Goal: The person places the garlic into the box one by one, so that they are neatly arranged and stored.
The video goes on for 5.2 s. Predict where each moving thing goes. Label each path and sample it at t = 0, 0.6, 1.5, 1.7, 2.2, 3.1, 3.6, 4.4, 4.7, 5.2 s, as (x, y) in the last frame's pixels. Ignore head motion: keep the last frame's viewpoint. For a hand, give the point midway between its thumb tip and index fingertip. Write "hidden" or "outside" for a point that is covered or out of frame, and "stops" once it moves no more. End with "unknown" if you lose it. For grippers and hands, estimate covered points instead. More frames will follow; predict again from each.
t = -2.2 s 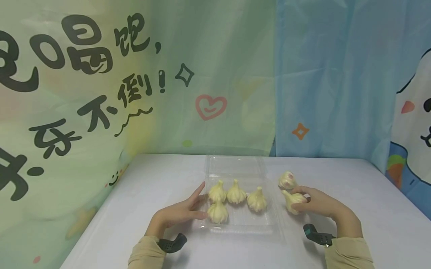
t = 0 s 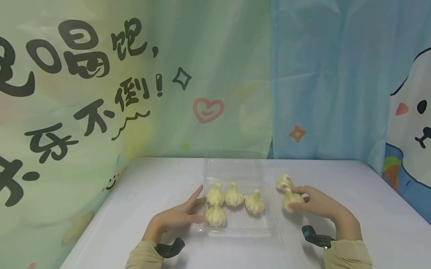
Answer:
pale yellow garlic bulb: (292, 202) (291, 198) (285, 191) (282, 190) (274, 188) (261, 193) (254, 197) (243, 205) (241, 209) (239, 213)
right hand: (293, 196) (292, 194) (286, 186) (284, 185) (275, 183) (262, 188) (255, 191) (245, 201) (243, 203) (240, 208)

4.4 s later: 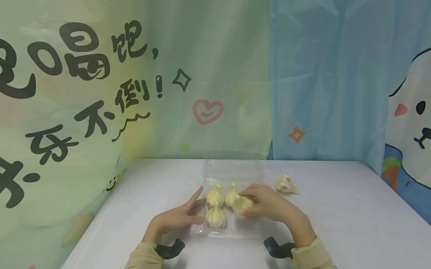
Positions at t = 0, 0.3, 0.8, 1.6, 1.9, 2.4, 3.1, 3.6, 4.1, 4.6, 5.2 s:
pale yellow garlic bulb: (242, 206) (241, 210) (239, 214) (238, 217) stops
right hand: (244, 202) (243, 204) (240, 209) (240, 213) (240, 213) (245, 219) (247, 219) stops

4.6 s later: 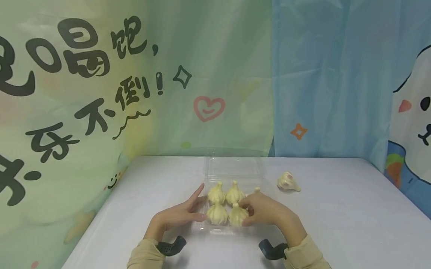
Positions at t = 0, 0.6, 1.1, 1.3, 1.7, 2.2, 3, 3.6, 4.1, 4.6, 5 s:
right hand: (251, 216) (250, 215) (248, 207) (253, 201) (260, 191) (256, 195) (258, 194) (257, 219) (251, 216) (258, 207) (287, 174)

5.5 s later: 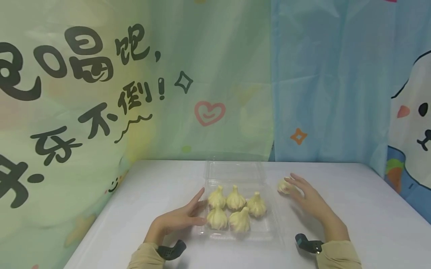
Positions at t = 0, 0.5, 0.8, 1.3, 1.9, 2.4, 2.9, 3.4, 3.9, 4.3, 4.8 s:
garlic bulb with pinkish root: (287, 186) (287, 186) (288, 185) (288, 185) (287, 186) (283, 188) (283, 193) (282, 196) (288, 199) stops
right hand: (289, 183) (290, 187) (291, 186) (290, 186) (288, 187) (286, 182) (289, 190) (283, 187) (287, 190) (288, 188) (288, 195)

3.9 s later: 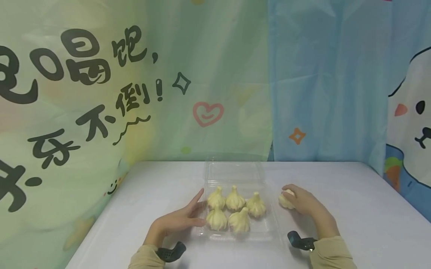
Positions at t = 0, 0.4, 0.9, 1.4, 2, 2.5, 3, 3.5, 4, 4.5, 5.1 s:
garlic bulb with pinkish root: (288, 199) (288, 199) (287, 200) (289, 205) (289, 201) (283, 193) (265, 203) (262, 211) (257, 219) (256, 222) (257, 225)
right hand: (286, 190) (287, 188) (287, 195) (288, 200) (290, 198) (282, 190) (267, 200) (262, 209) (260, 217) (260, 220) (264, 220)

